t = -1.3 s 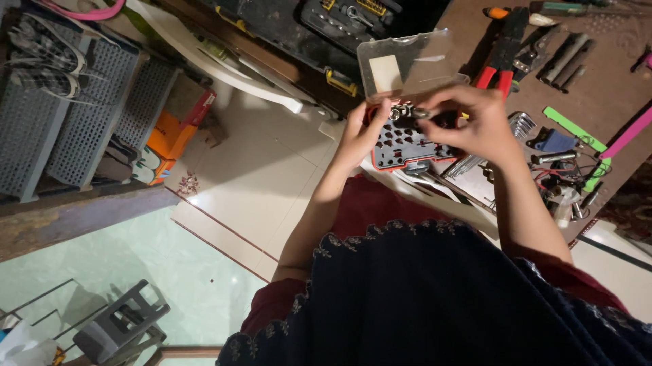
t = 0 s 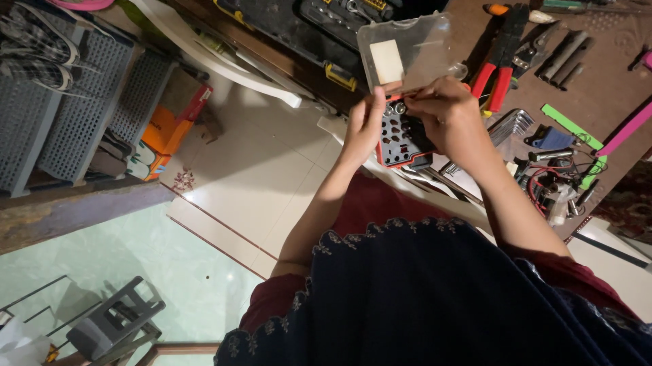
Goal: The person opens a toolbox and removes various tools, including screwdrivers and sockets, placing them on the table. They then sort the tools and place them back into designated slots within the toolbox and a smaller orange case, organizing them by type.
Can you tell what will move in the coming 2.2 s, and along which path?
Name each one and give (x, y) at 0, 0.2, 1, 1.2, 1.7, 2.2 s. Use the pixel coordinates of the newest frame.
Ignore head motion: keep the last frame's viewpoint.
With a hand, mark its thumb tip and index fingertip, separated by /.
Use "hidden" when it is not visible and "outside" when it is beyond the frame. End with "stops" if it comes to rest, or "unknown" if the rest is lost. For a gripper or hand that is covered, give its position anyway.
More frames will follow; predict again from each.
orange socket case with clear lid: (410, 127) (406, 126) (384, 137) (388, 146) (388, 157) (388, 162)
left hand: (381, 88)/(400, 97) (365, 91)/(389, 94) (369, 122)/(358, 110) (379, 131)/(367, 116) (377, 143)/(368, 127) (376, 149)/(368, 132)
right hand: (413, 105)/(409, 106) (422, 101)/(420, 85) (462, 151)/(464, 141) (458, 150)/(461, 141) (450, 145)/(456, 137) (435, 135)/(440, 126)

